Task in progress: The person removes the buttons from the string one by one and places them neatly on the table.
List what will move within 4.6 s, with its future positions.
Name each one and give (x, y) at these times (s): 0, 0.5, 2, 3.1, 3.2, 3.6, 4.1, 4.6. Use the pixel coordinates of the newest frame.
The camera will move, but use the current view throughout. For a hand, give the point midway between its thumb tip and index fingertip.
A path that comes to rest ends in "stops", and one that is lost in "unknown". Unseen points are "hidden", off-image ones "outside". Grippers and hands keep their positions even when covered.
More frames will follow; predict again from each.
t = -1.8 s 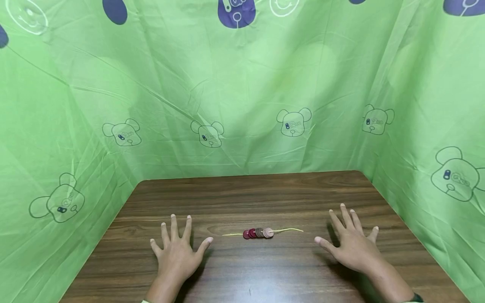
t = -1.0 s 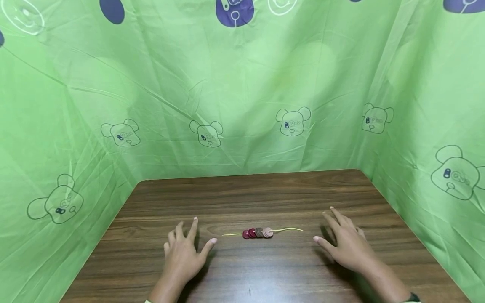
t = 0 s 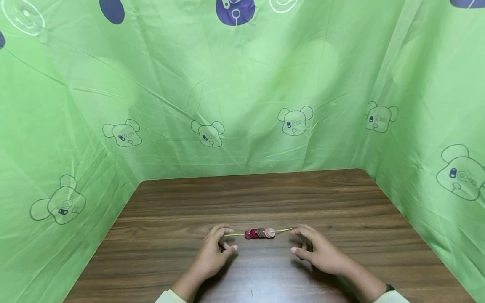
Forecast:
left hand: (234, 242) (242, 246) (240, 238) (240, 231) (241, 231) (243, 232) stops
right hand: (290, 243) (283, 242) (276, 235) (279, 227) (279, 227) (279, 229) (276, 232) (273, 235)

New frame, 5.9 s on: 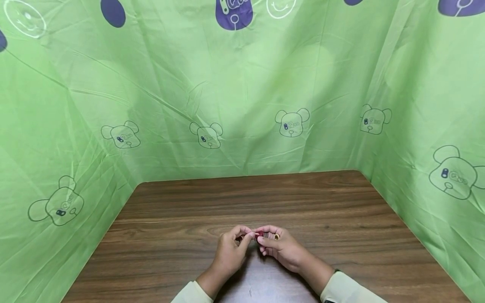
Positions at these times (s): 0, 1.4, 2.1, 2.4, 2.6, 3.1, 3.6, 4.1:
dark red button: (258, 235) hidden (265, 235) (266, 234) (267, 230) (263, 228) stops
left hand: (252, 237) (249, 238) (244, 242) (242, 241) (241, 241) (242, 234) (247, 232) (255, 231)
right hand: (255, 240) (258, 239) (262, 238) (264, 239) (266, 236) (262, 233) stops

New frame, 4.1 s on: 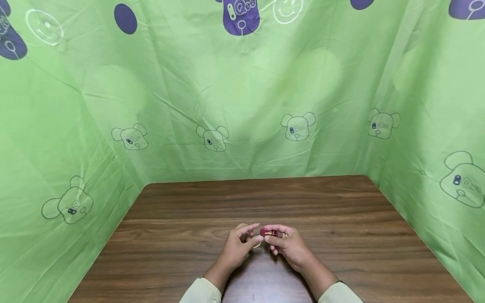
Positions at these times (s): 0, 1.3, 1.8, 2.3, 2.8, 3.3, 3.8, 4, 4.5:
dark red button: (264, 232) (260, 232) (260, 231) (259, 231) (252, 227) (243, 222) (241, 220) (237, 219) (234, 219)
left hand: (259, 234) (260, 236) (260, 236) (259, 235) (251, 231) (243, 225) (239, 223) (235, 222) (232, 222)
right hand: (263, 237) (263, 238) (265, 239) (266, 239) (269, 238) (272, 233) stops

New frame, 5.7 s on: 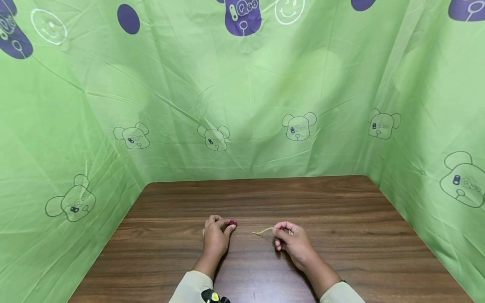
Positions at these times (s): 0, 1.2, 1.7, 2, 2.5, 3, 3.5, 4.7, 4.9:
dark red button: hidden (276, 230) (275, 230) (274, 230) (272, 230) (271, 230) (270, 229) (264, 237) (264, 237)
left hand: (232, 226) (231, 227) (233, 228) (233, 228) (239, 226) (253, 231) (259, 235) (264, 241) (264, 242)
right hand: (272, 234) (269, 234) (269, 234) (269, 232) (269, 235) (269, 235) (269, 234) (265, 241) (264, 241)

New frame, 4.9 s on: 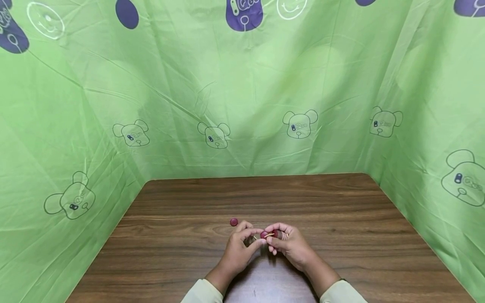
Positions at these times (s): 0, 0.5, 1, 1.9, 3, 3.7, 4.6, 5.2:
yellow string with buttons: (277, 234) (277, 233) (277, 233) (279, 228) (282, 222) (283, 222) (282, 223) (279, 225)
dark red button: (264, 235) (263, 234) (259, 231) (252, 226) (247, 221) stops
left hand: (265, 240) (262, 238) (259, 236) (251, 230) (247, 224) stops
right hand: (265, 239) (265, 238) (267, 238) (271, 232) (277, 224) (277, 225) (276, 225) (273, 226)

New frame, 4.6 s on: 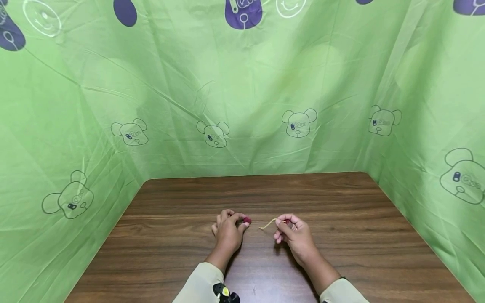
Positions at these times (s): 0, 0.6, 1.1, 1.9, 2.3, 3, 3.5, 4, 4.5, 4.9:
yellow string with buttons: (282, 221) (278, 224) (274, 228) (278, 228) (277, 227) (277, 229) (278, 229) (278, 230) (278, 229) (279, 226)
dark red button: hidden hidden hidden (273, 227) (271, 225) (267, 227) (267, 227) (266, 229) (264, 227) (261, 225)
left hand: (246, 223) (246, 223) (245, 222) (253, 221) (262, 227) (266, 231) (266, 230) (266, 232) (264, 231) (261, 227)
right hand: (276, 223) (273, 225) (271, 226) (269, 229) (268, 227) (266, 230) (268, 231) (267, 232) (268, 232) (271, 229)

